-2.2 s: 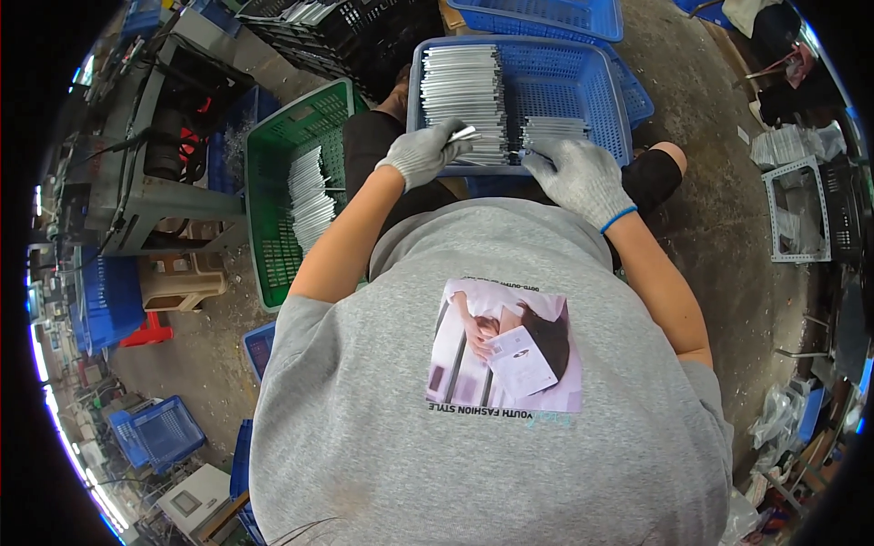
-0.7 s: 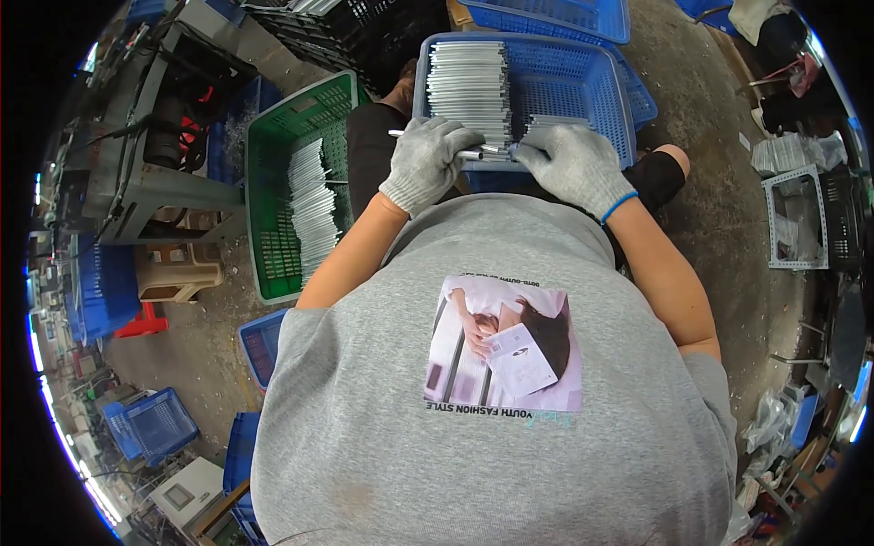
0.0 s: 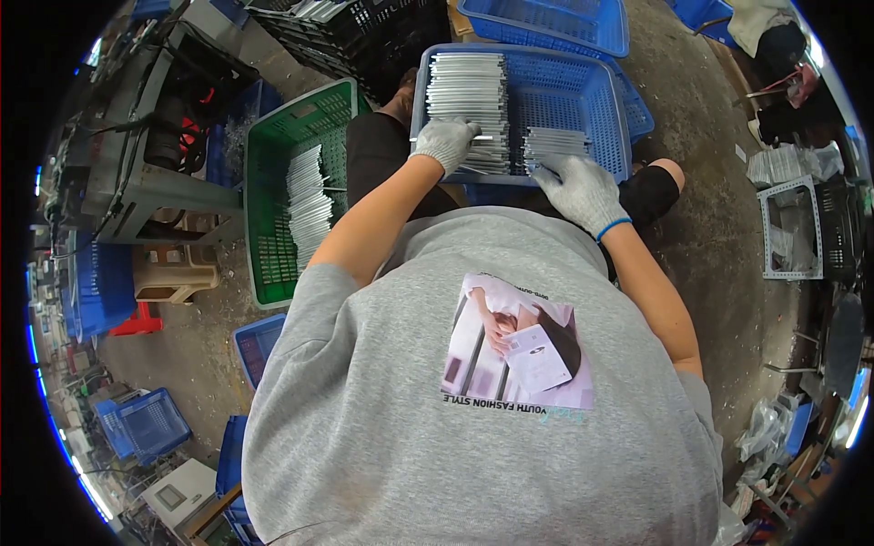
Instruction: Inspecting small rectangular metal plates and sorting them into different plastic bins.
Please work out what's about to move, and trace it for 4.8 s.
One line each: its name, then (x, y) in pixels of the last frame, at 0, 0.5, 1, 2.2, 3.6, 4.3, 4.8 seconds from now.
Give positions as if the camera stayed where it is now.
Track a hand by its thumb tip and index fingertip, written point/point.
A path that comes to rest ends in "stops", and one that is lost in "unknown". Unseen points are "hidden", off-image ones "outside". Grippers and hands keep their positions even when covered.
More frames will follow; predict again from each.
blue-handled deburring tool: (533, 168) (517, 160) (513, 161) (514, 154) (520, 153) (540, 153) (556, 168)
silver metal tube: (460, 138) (447, 151) (447, 158) (451, 154) (466, 155) (462, 171) (462, 179)
left hand: (471, 135)/(467, 133) (464, 158)/(463, 154) (474, 168)/(475, 162) (479, 159)/(479, 153) (479, 163)/(486, 152) (470, 164)/(473, 156) (460, 178)/(480, 154)
right hand: (539, 173)/(549, 171) (529, 171)/(534, 164) (525, 172)/(534, 174) (525, 160)/(526, 160) (529, 155)/(540, 161) (547, 154)/(551, 151) (558, 171)/(562, 168)

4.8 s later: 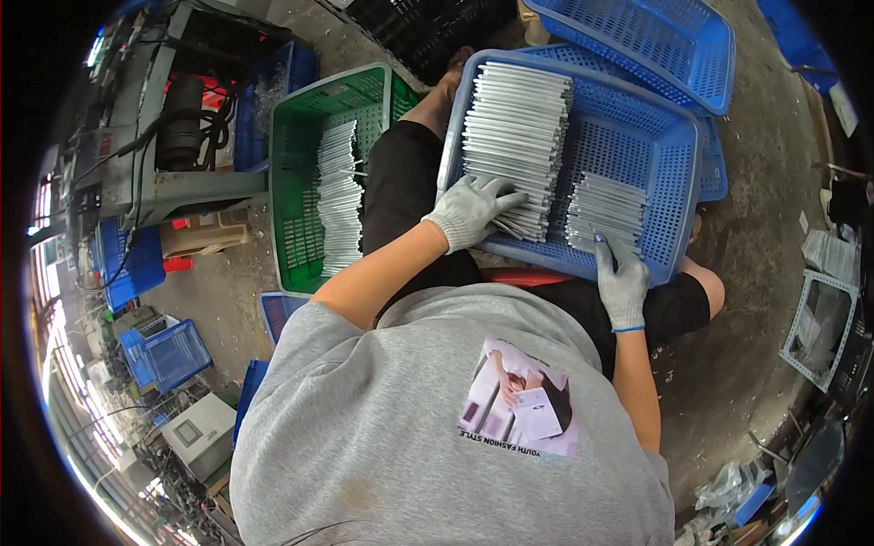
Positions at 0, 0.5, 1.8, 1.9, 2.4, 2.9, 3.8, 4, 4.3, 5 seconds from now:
blue-handled deburring tool: (598, 239) (597, 229) (617, 228) (627, 218) (694, 158) (700, 141) (699, 137) (697, 135) (674, 135) (603, 141)
bundle of silver metal tubes: (610, 191) (610, 191) (610, 191) (610, 191) (610, 191) (606, 198) (601, 180) (606, 160) (627, 153) (587, 170)
blue perforated plastic basket: (572, 165) (572, 165) (572, 165) (572, 165) (588, 173) (599, 170) (586, 165) (581, 167) (570, 166) (570, 166)
left hand: (493, 218)/(519, 196) (498, 203)/(522, 179) (523, 130)/(543, 101) (516, 128)/(534, 96) (595, 179)/(627, 154) (610, 212)/(607, 178) (612, 197)/(607, 191) (620, 167)/(618, 163) (640, 124)/(647, 111) (609, 183)/(632, 159)
right hand: (599, 247)/(606, 238) (597, 236)/(606, 230) (615, 235)/(620, 226) (626, 228)/(631, 222) (692, 166)/(687, 165) (699, 149)/(689, 149) (696, 148)/(687, 145) (694, 145)/(685, 146) (699, 175)/(672, 164) (624, 180)/(599, 158)

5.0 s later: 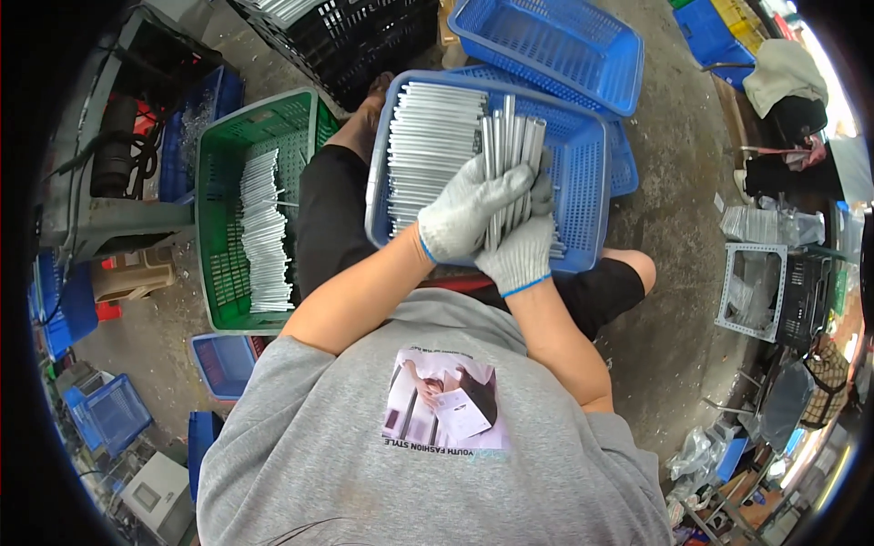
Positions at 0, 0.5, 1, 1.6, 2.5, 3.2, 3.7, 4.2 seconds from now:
blue-handled deburring tool: (520, 145) (460, 159) (462, 206) (450, 253) (436, 258) (440, 248) (439, 255) (485, 234)
bundle of silver metal tubes: (508, 171) (447, 233) (396, 240) (377, 244) (377, 259) (374, 259) (375, 257) (414, 225)
left hand: (532, 174)/(550, 152) (462, 253)/(466, 259) (420, 253)/(429, 247) (387, 259)/(398, 244) (396, 263)/(404, 247) (390, 259)/(403, 244) (389, 256)/(403, 241) (417, 225)/(430, 214)
right hand: (541, 179)/(517, 161) (496, 126)/(450, 130) (463, 205)/(454, 221) (464, 255)/(471, 259) (453, 263)/(463, 264) (454, 250)/(464, 254) (452, 252)/(459, 255) (492, 236)/(495, 243)

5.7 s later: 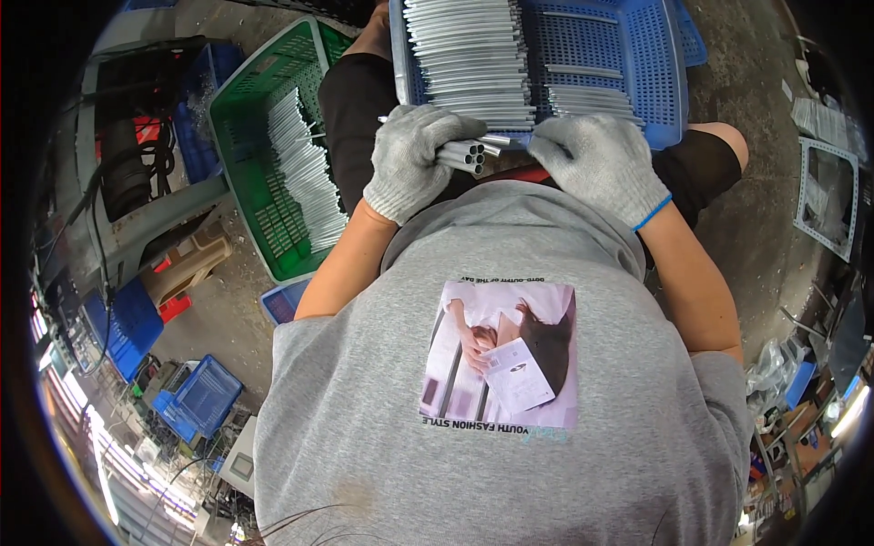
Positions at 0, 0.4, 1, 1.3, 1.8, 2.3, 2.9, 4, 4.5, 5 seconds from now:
blue-handled deburring tool: (526, 142) (521, 142) (561, 125) (565, 130) (544, 139) (535, 144) (537, 133) (558, 127) (534, 142) (533, 141)
bundle of silver metal tubes: (445, 152) (441, 149) (479, 108) (476, 111) (461, 129) (463, 140) (458, 142) (469, 112) (465, 142) (463, 148)
left hand: (473, 146)/(478, 132) (470, 146)/(476, 130) (480, 103)/(495, 89) (475, 109)/(485, 94) (471, 131)/(481, 117) (481, 139)/(492, 123) (478, 142)/(492, 126) (473, 117)/(483, 100) (471, 140)/(499, 116) (492, 149)/(501, 125)
right hand: (547, 140)/(550, 144) (543, 148)/(546, 146) (569, 139)/(572, 128) (572, 139)/(572, 132) (560, 152)/(559, 139) (552, 157)/(556, 151) (551, 142)/(556, 148) (569, 136)/(570, 131) (552, 150)/(555, 145) (556, 153)/(557, 150)

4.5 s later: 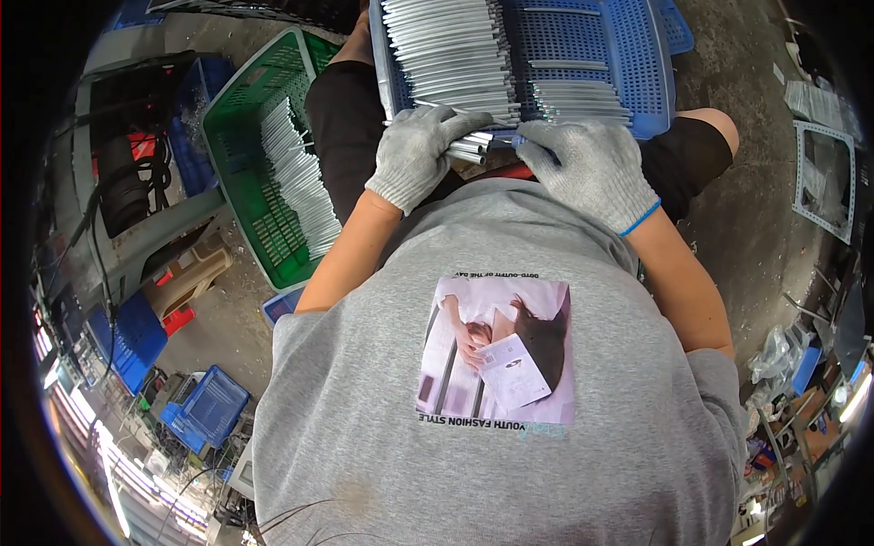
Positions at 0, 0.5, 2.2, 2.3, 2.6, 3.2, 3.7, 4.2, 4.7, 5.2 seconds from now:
blue-handled deburring tool: (518, 139) (517, 138) (536, 127) (535, 128) (525, 132) (520, 116) (520, 112) (531, 110) (544, 115) (543, 115)
bundle of silver metal tubes: (451, 143) (448, 150) (453, 124) (451, 125) (448, 135) (460, 126) (455, 121) (465, 112) (446, 101) (456, 110)
left hand: (457, 141)/(483, 116) (476, 149)/(484, 125) (463, 125)/(473, 108) (463, 126)/(471, 109) (465, 134)/(475, 116) (473, 129)/(487, 113) (472, 129)/(485, 113) (467, 115)/(478, 104) (455, 105)/(455, 78) (458, 117)/(470, 99)
right hand: (536, 147)/(540, 141) (540, 149)/(542, 146) (549, 135)/(556, 134) (548, 135)/(555, 134) (540, 140)/(543, 135) (538, 123)/(550, 134) (537, 120)/(548, 130) (544, 116)/(555, 126) (556, 120)/(566, 133) (558, 122)/(558, 115)

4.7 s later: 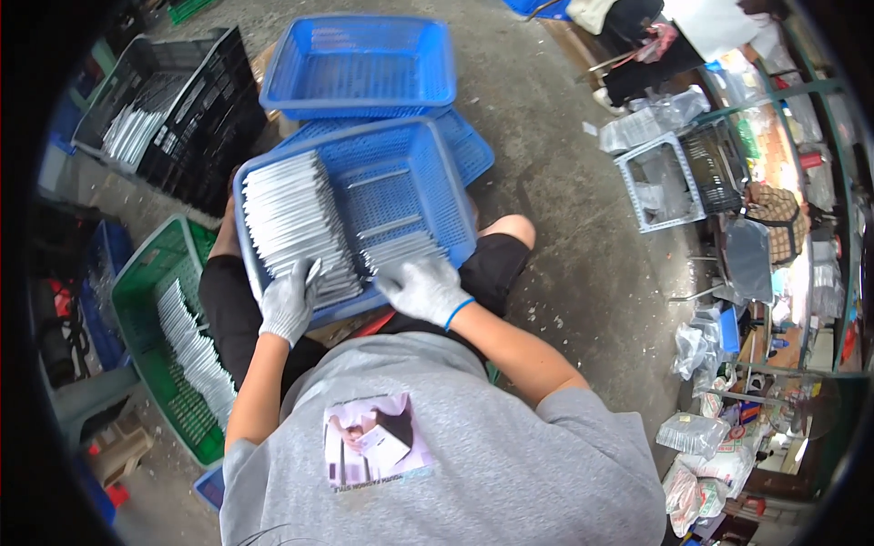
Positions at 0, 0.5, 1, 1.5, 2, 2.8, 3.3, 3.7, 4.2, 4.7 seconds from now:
blue-handled deburring tool: (374, 280) (366, 286) (362, 288) (359, 299) (358, 292) (365, 286) (360, 295) (358, 294) (356, 300) (375, 277)
bundle of silver metal tubes: (303, 283) (310, 292) (314, 301) (313, 306) (312, 304) (314, 300) (311, 310) (310, 312) (308, 312) (324, 292)
left hand: (311, 285)/(306, 261) (313, 298)/(318, 281) (328, 303)/(323, 295) (326, 303)/(324, 292) (324, 299)/(325, 288) (321, 296)/(325, 285) (332, 305)/(330, 299) (337, 305)/(328, 296) (333, 302)/(328, 294) (332, 286)/(328, 277)
right hand: (383, 282)/(395, 287) (377, 288)/(378, 281) (374, 292)/(377, 286) (372, 293)/(377, 293) (367, 295)/(373, 291) (375, 290)/(380, 284) (371, 296)/(377, 295) (371, 298)/(373, 296) (367, 299)/(368, 294) (382, 283)/(388, 274)

